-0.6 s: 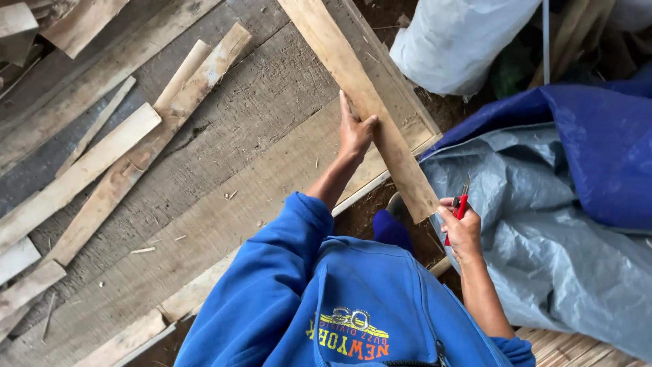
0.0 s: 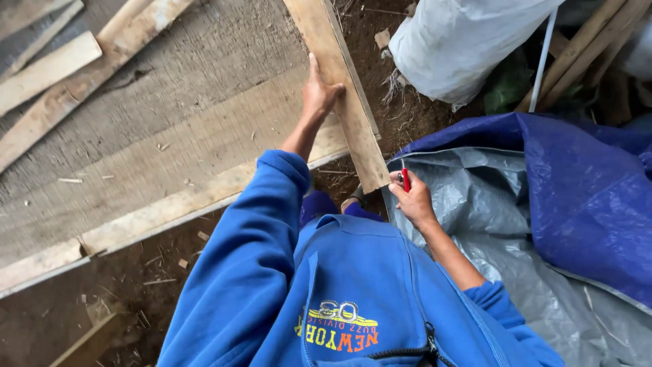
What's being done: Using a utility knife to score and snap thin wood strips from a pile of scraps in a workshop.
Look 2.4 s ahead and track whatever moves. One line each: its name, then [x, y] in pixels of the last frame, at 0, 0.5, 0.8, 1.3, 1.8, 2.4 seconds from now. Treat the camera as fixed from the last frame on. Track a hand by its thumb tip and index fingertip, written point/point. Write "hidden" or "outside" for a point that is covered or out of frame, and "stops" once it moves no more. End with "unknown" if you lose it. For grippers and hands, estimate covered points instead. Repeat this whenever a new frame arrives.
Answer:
long thin wood strip: [333, 71] [349, 91] [350, 87] [329, 42] [299, 37] [256, 40]
red utility knife: [405, 180] [431, 161] [428, 119] [423, 66] [382, 7] [275, 18]
left hand: [342, 85]/[307, 53] [338, 87]/[311, 52] [350, 83]/[321, 62] [353, 97]/[329, 87] [317, 104]/[332, 97] [284, 79]/[299, 47]
right hand: [391, 185]/[390, 176] [411, 166]/[414, 160] [410, 129]/[410, 123] [413, 84]/[408, 75] [367, 24]/[363, 17] [272, 51]/[275, 44]

